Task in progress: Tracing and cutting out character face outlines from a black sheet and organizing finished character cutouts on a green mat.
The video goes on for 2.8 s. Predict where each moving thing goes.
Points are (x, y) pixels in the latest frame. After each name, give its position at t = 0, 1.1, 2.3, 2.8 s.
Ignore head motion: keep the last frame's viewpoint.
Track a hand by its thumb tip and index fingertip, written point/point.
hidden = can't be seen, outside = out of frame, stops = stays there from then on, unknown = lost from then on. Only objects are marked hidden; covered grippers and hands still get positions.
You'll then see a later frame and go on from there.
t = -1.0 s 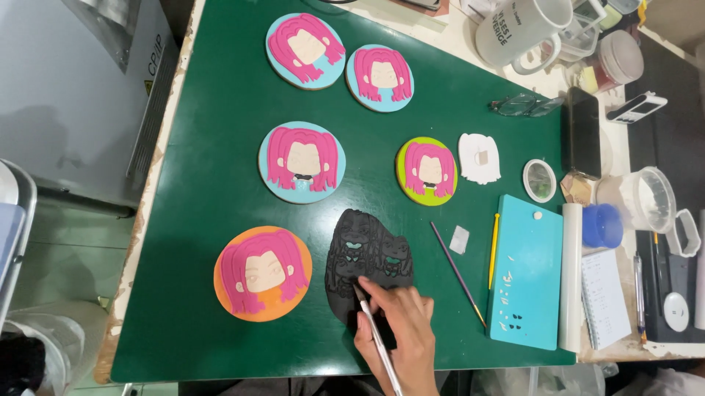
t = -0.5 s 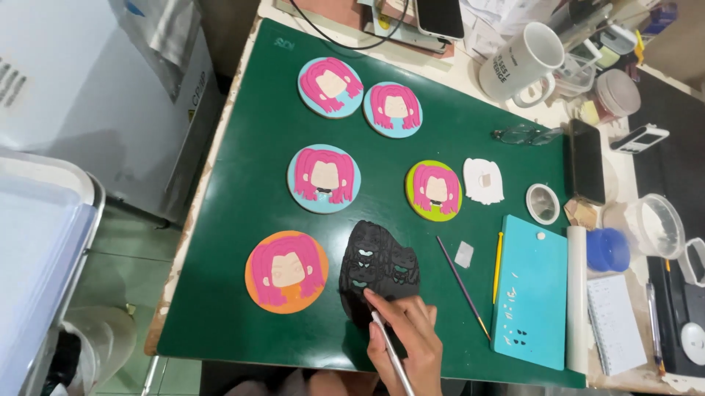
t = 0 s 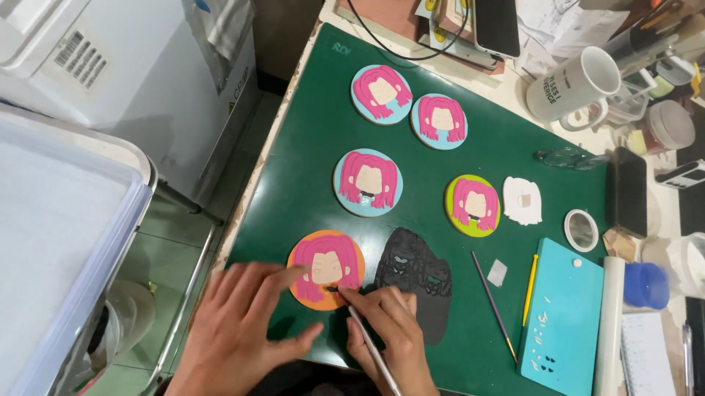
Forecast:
silver craft knife: (373, 350) (363, 339) (370, 336) (371, 335)
left hand: (320, 330)/(309, 288) (321, 319)/(326, 291) (321, 324)/(323, 291) (320, 319)/(325, 286)
right hand: (349, 316)/(344, 288) (344, 318)/(348, 311) (349, 323)/(338, 312) (355, 318)/(340, 306)

